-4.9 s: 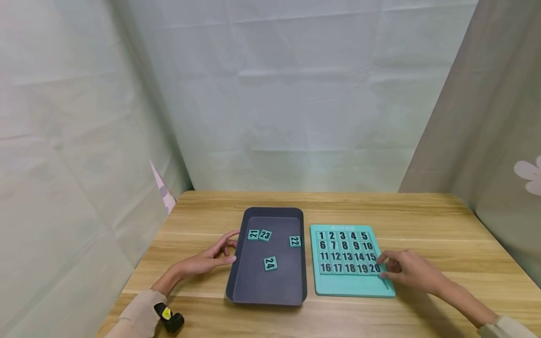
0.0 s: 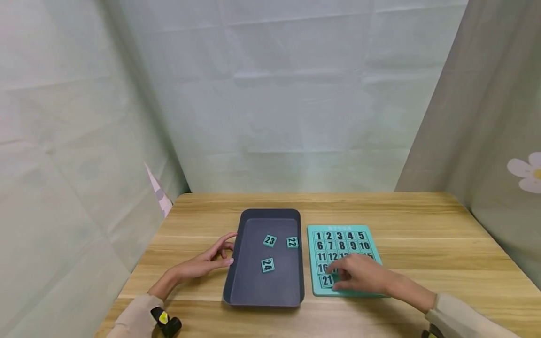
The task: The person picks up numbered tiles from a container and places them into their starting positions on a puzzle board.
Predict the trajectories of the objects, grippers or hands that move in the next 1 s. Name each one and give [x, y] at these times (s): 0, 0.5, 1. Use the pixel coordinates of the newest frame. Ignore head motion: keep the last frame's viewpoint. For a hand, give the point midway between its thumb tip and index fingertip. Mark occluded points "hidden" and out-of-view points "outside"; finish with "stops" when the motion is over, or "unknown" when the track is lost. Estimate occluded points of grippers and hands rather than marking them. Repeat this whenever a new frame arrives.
right hand: [320, 283] [318, 283] [310, 267]

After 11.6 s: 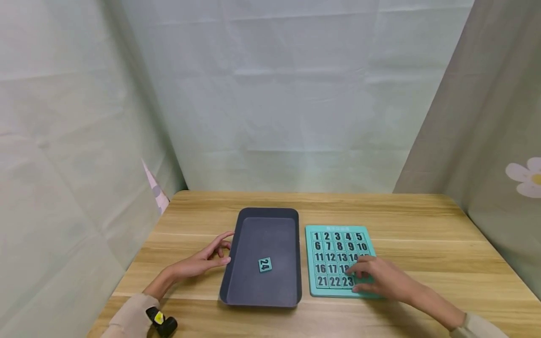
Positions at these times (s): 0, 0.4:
right hand: [340, 284] [330, 275]

